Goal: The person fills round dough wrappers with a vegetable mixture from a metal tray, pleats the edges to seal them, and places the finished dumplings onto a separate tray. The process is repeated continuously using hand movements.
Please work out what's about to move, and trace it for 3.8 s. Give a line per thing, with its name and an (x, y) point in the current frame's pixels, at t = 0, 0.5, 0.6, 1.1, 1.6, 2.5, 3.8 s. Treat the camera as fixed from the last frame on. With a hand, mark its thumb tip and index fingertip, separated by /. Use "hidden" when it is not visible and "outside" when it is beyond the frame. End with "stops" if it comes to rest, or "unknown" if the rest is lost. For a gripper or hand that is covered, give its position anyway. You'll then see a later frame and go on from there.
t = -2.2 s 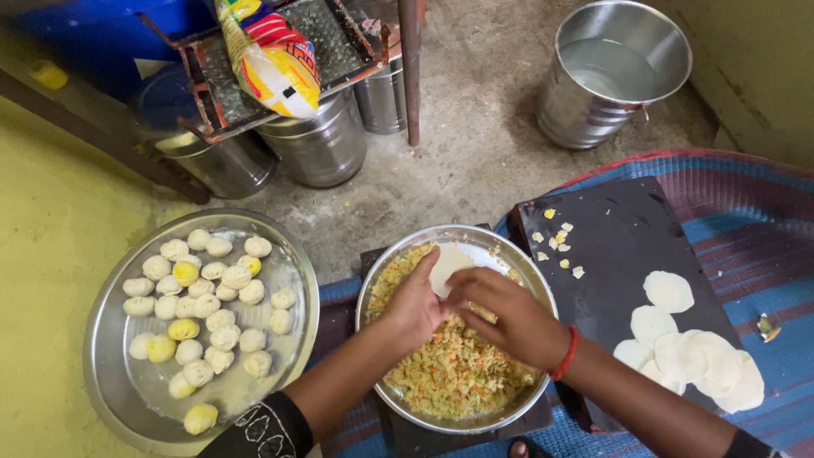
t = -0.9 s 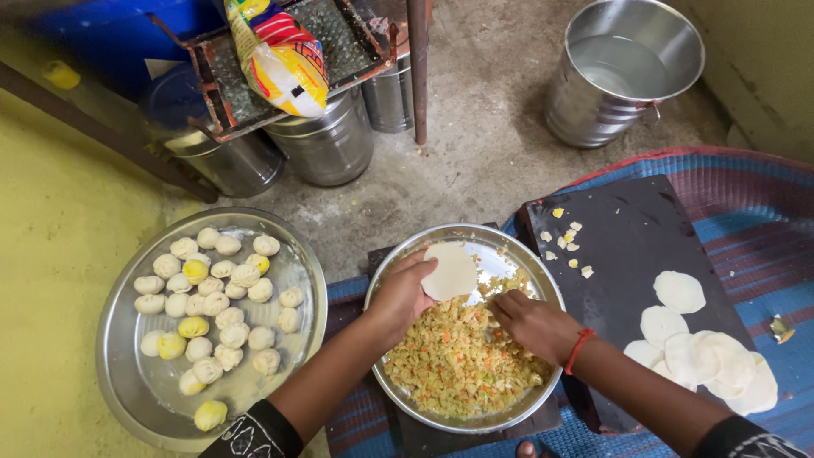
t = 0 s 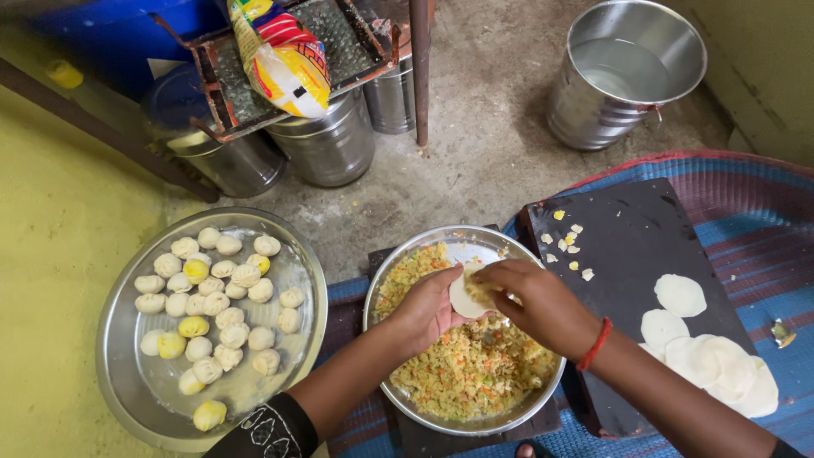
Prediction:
white dough wrapper / dumpling: (468, 293) (473, 297) (473, 297) (480, 290) (479, 288) (484, 295) (490, 301)
left hand: (458, 266)/(483, 274) (469, 283)/(488, 284) (470, 286)/(489, 283) (471, 271)/(487, 273) (482, 283)/(491, 274) (491, 289)/(501, 289) (491, 297)/(500, 284)
right hand: (488, 298)/(474, 276) (489, 303)/(485, 292) (494, 305)/(483, 290) (522, 279)/(514, 275) (510, 295)/(505, 282) (505, 296)/(506, 290) (503, 301)/(503, 291)

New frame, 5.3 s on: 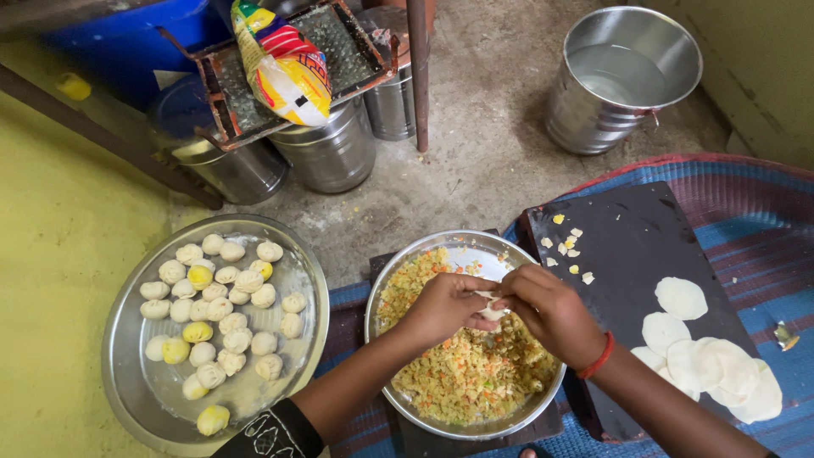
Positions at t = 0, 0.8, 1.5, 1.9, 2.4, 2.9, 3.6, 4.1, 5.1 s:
white dough wrapper / dumpling: (491, 305) (487, 298) (480, 290) (478, 294) (476, 298) (479, 296) (483, 275) (491, 280) (483, 293)
left hand: (488, 298)/(500, 291) (482, 288)/(489, 300) (467, 253)/(491, 279) (451, 248)/(495, 275) (446, 246)/(492, 266) (451, 251)/(496, 272) (489, 282)/(489, 260) (480, 269)/(492, 267) (474, 277)/(493, 295)
right hand: (500, 304)/(502, 295) (494, 302)/(500, 296) (486, 294)/(495, 288) (491, 295)/(492, 289) (487, 298)/(486, 289) (493, 295)/(492, 286) (505, 279)/(498, 270) (504, 276)/(497, 272) (516, 280)/(510, 276)

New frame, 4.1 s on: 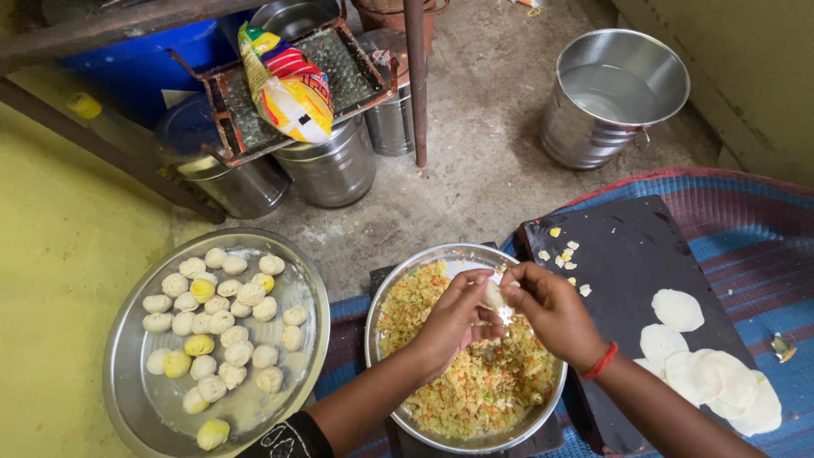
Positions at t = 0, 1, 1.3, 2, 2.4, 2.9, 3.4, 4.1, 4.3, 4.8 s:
white dough wrapper / dumpling: (493, 294) (486, 308) (484, 305) (484, 300) (457, 294) (216, 334) (211, 357) stops
white dough wrapper / dumpling: (678, 310) (678, 310) (678, 310) (678, 310) (678, 310) (683, 307) (583, 264) (438, 295) (441, 304) (449, 311)
left hand: (482, 283)/(494, 282) (476, 291)/(494, 309) (475, 286)/(493, 303) (478, 286)/(485, 297) (459, 296)/(467, 294) (244, 340)/(214, 325) (388, 283)/(402, 285) (443, 282)/(458, 290) (438, 289)/(448, 291) (444, 294)/(455, 291)
right hand: (506, 290)/(499, 287) (518, 295)/(511, 291) (519, 298)/(512, 293) (553, 265)/(554, 259) (594, 270)/(595, 265) (671, 304)/(703, 308) (607, 256)/(604, 247) (465, 344)/(463, 321) (500, 326)/(485, 317) (512, 320)/(492, 309)

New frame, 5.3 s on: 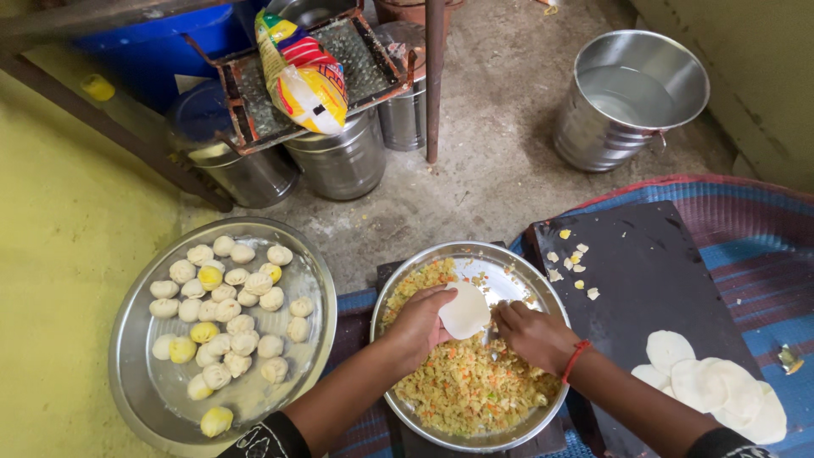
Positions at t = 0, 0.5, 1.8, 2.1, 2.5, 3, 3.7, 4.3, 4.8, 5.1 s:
white dough wrapper / dumpling: (464, 309) (473, 311) (479, 309) (474, 309) (474, 312) (481, 320) (483, 330) (486, 319) (486, 305) (487, 310)
left hand: (452, 289)/(463, 288) (456, 287)/(477, 293) (477, 297)/(491, 295) (481, 305)/(486, 296) (485, 308)/(489, 305) (481, 302)/(495, 309) (486, 321)/(494, 318) (486, 315)/(493, 307) (489, 309)/(496, 291) (488, 311)/(498, 294)
right hand: (509, 332)/(498, 310) (504, 315)/(490, 288) (511, 314)/(508, 296) (502, 319)/(495, 310) (499, 314)/(497, 311) (500, 317)/(502, 311) (495, 332)/(496, 323) (500, 322)/(496, 300) (506, 312)/(503, 305) (508, 323)/(505, 314)

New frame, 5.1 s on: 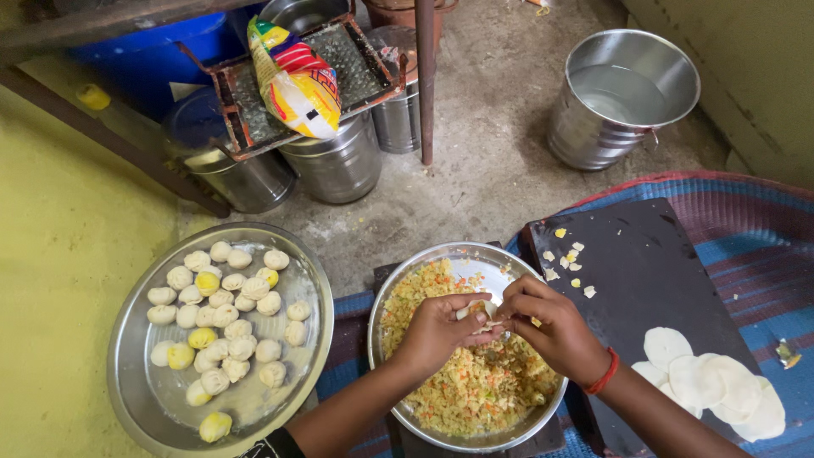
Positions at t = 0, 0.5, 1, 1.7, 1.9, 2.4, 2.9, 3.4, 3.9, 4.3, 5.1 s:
white dough wrapper / dumpling: (481, 314) (484, 321) (486, 327) (484, 327) (479, 325) (476, 311) (478, 323) (476, 314) (472, 320) (470, 327) (479, 305)
left hand: (484, 314)/(493, 297) (477, 311)/(478, 289) (480, 319)/(489, 306) (474, 313)/(481, 305) (475, 313)/(486, 311) (461, 275)/(495, 316) (461, 286)/(481, 271) (437, 268)/(487, 278) (443, 270)/(497, 296) (449, 272)/(501, 301) (476, 292)/(487, 279)
right hand: (504, 326)/(501, 316) (498, 321)/(503, 314) (494, 324)/(501, 318) (487, 329)/(497, 320) (489, 331)/(499, 312) (489, 309)/(490, 307) (484, 325)/(490, 320) (491, 309)/(494, 304) (487, 322)/(484, 314) (488, 330)/(485, 321) (498, 302)/(496, 298)

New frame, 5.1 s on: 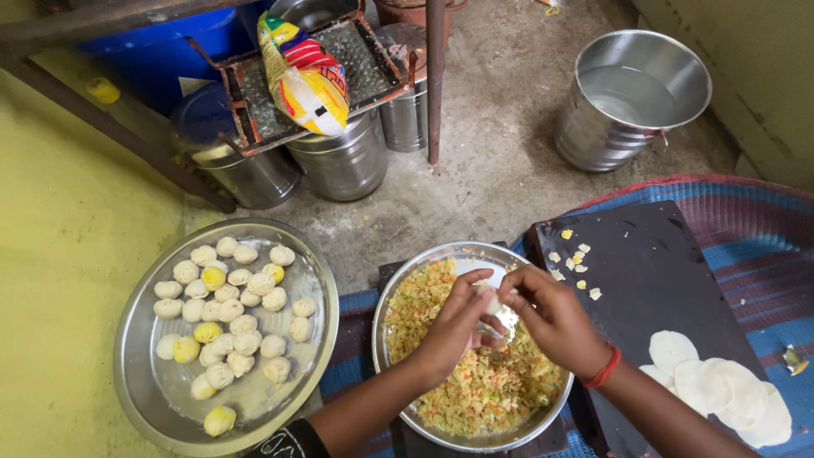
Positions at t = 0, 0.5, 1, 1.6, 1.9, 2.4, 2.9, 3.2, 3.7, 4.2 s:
white dough wrapper / dumpling: (488, 300) (497, 306) (497, 307) (487, 313) (480, 306) (284, 278) (298, 282) (286, 304) stops
round white dough wrapper: (698, 385) (698, 385) (698, 385) (698, 385) (698, 385) (698, 385) (709, 374) (698, 369) (464, 307) (453, 313)
left hand: (483, 290)/(494, 277) (488, 291)/(504, 305) (489, 293)/(504, 318) (476, 294)/(492, 321) (474, 292)/(493, 315) (288, 294)/(279, 277) (303, 283)/(271, 259) (368, 294)/(356, 279) (445, 279)/(475, 284) (435, 292)/(457, 292)
right hand: (505, 300)/(502, 296) (507, 301)/(511, 298) (510, 304)/(512, 294) (508, 316)/(501, 309) (559, 275)/(545, 269) (682, 323)/(687, 320) (697, 372)/(725, 373) (697, 360)/(698, 361) (512, 320)/(510, 301) (495, 400)/(483, 353)

